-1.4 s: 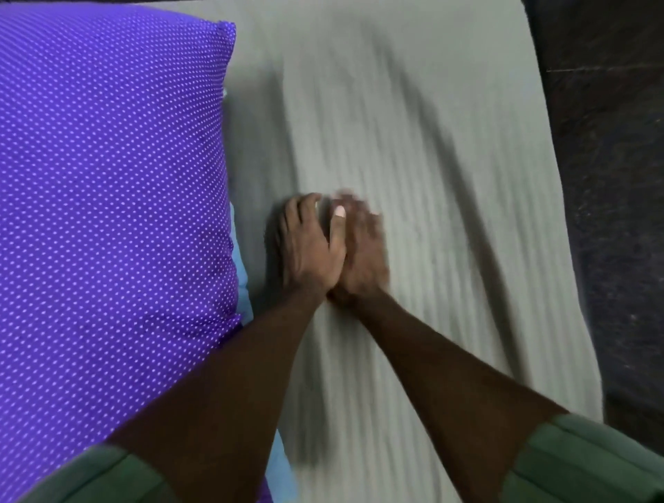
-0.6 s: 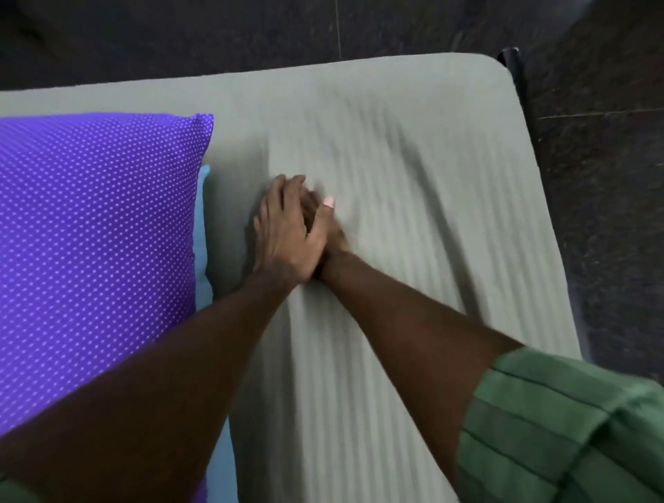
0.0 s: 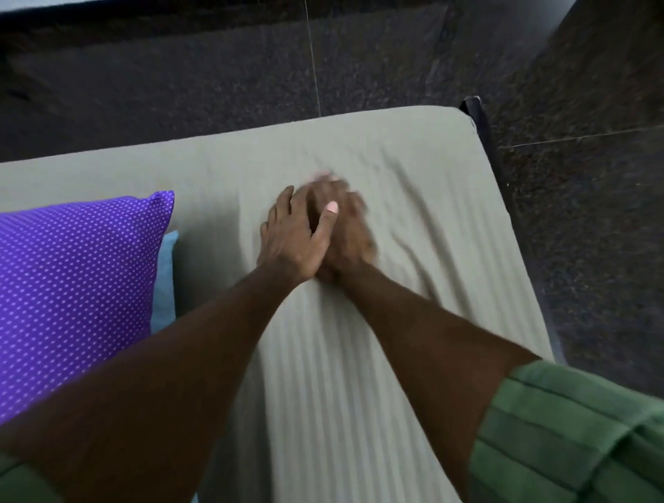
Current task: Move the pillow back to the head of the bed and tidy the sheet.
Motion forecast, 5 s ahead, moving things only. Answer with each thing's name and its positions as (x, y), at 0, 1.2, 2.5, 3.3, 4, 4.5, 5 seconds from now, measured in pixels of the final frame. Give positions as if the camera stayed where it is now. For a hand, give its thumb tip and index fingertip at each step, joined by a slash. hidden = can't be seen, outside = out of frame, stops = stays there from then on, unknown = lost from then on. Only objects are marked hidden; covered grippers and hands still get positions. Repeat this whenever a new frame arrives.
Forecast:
beige striped bed sheet: (342, 290) (354, 296) (369, 358) (379, 383) (407, 493) outside outside
left hand: (328, 204)/(306, 186) (398, 222)/(384, 197) (466, 392)/(470, 348) outside/(516, 484) outside outside outside
right hand: (310, 216)/(325, 194) (473, 146)/(484, 140) (564, 382)/(566, 397) outside outside outside outside

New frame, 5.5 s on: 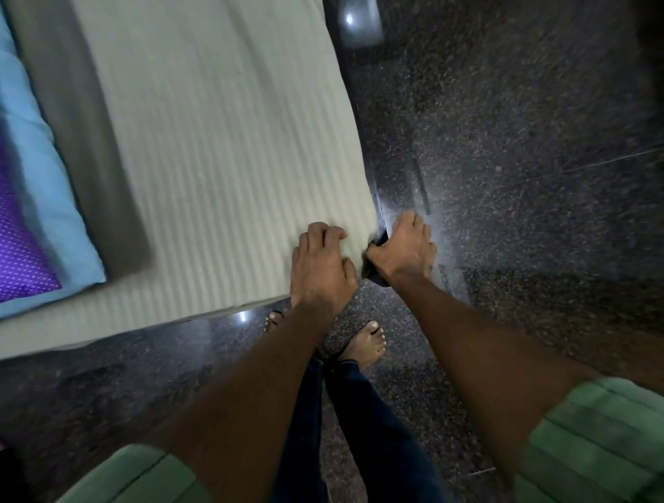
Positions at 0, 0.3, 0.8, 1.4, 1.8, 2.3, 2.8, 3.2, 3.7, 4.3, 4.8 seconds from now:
beige striped bed sheet: (207, 150) (211, 147) (211, 142) (221, 110) (216, 142) (219, 152) (223, 126) (224, 115) (229, 107) (232, 92) (218, 42)
left hand: (346, 262)/(340, 236) (365, 244)/(342, 215) (359, 218)/(329, 204) (350, 216)/(324, 199) (353, 187)/(327, 191) (339, 183)/(308, 180) (345, 144)/(312, 156) (340, 144)/(288, 169) (344, 135)/(308, 147) (337, 99)/(306, 95) (331, 44)/(322, 47)
right hand: (372, 244)/(395, 229) (376, 238)/(385, 219) (354, 207)/(370, 144) (360, 174)/(325, 95) (346, 173)/(275, 145) (348, 133)/(286, 136) (345, 141)/(276, 157) (341, 140)/(284, 156) (339, 74)/(282, 107) (325, 66)/(290, 65) (316, 2)/(313, 5)

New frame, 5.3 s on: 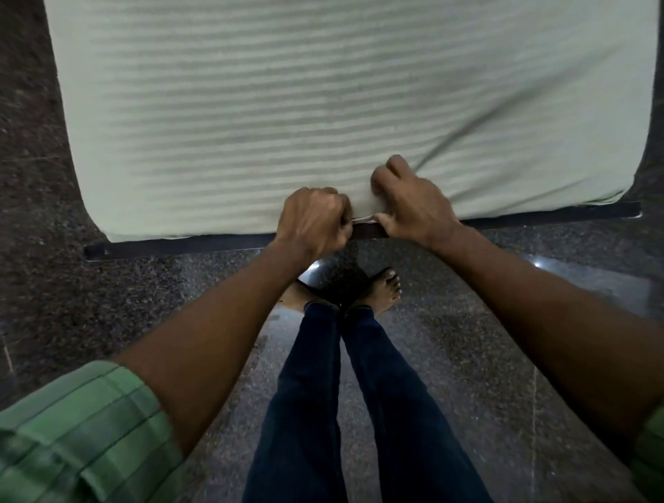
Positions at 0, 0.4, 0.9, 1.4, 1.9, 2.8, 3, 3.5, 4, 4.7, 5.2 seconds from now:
beige striped bed sheet: (342, 109) (341, 102) (339, 110) (351, 107) (349, 108) (370, 106) (372, 106) (377, 96) (373, 105) (399, 98) (407, 95)
left hand: (345, 223)/(341, 217) (346, 202)/(343, 187) (395, 239)/(393, 209) (436, 221)/(435, 215) (449, 206)/(440, 191) (513, 228)/(512, 199) (517, 215)/(513, 202) (527, 211)/(518, 207) (535, 182)/(524, 167) (612, 203)/(599, 177) (605, 195)/(599, 187)
right hand: (379, 218)/(381, 192) (377, 212)/(374, 172) (426, 220)/(448, 193) (474, 207)/(477, 201) (468, 204)/(469, 178) (536, 207)/(547, 193) (556, 205)/(556, 193) (574, 210)/(558, 206) (551, 193)/(552, 155) (605, 202)/(636, 192) (622, 192)/(624, 200)

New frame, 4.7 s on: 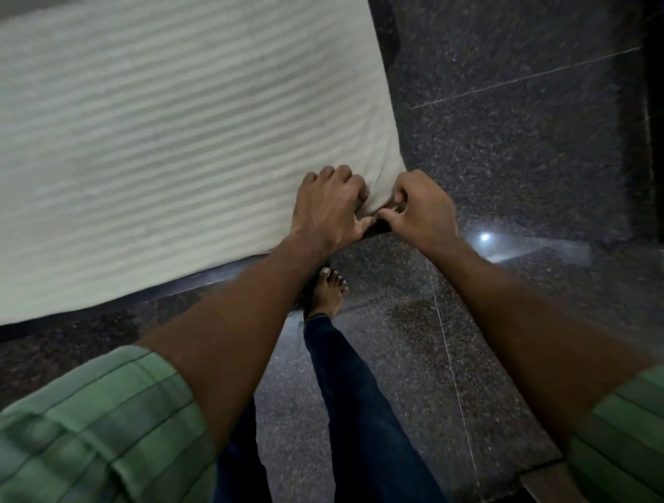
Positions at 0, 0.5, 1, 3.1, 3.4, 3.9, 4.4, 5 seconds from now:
beige striped bed sheet: (192, 140) (198, 137) (193, 133) (166, 123) (167, 94) (50, 10) stops
left hand: (374, 219)/(360, 196) (373, 210)/(368, 203) (374, 209)/(371, 192) (384, 172)/(370, 172) (372, 194)/(372, 176) (227, 222)/(248, 193) unknown
right hand: (382, 215)/(400, 203) (397, 202)/(403, 209) (395, 194)/(401, 199) (383, 157)/(377, 183) (404, 156)/(399, 176) (290, 213)/(314, 203) outside unknown

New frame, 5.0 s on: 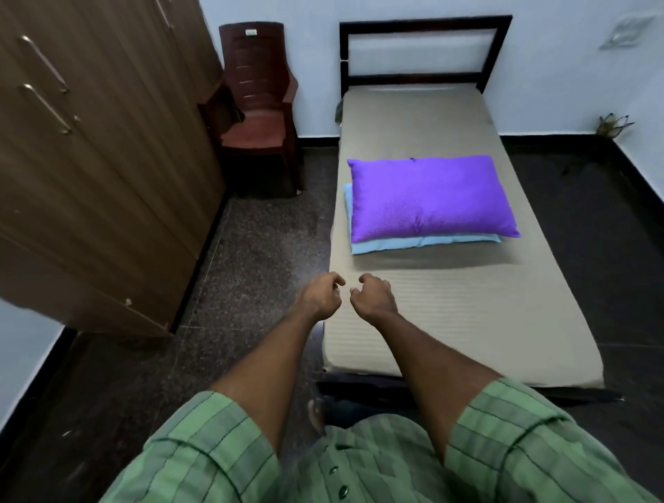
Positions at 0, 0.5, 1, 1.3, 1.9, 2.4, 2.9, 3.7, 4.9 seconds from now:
purple polka-dot pillow: (427, 197) (427, 197) (427, 197) (427, 197) (421, 201) (424, 236) (412, 198) (387, 98) (389, 86)
light blue pillow: (420, 243) (420, 243) (420, 243) (420, 243) (420, 243) (417, 187) (434, 135) (389, 23) outside
left hand: (333, 290)/(342, 286) (309, 216)/(320, 210) (339, 172)/(349, 166) (359, 158)/(368, 154) (411, 168)/(414, 156) (404, 205)/(399, 190) (403, 167)/(402, 172) (382, 66)/(384, 65) (380, 63)/(383, 57)
right hand: (353, 288)/(362, 280) (334, 222)/(340, 226) (350, 187)/(354, 195) (367, 173)/(374, 183) (415, 181)/(431, 223) (401, 226)/(417, 252) (401, 166)/(421, 200) (376, 63)/(392, 95) (374, 68)/(390, 89)

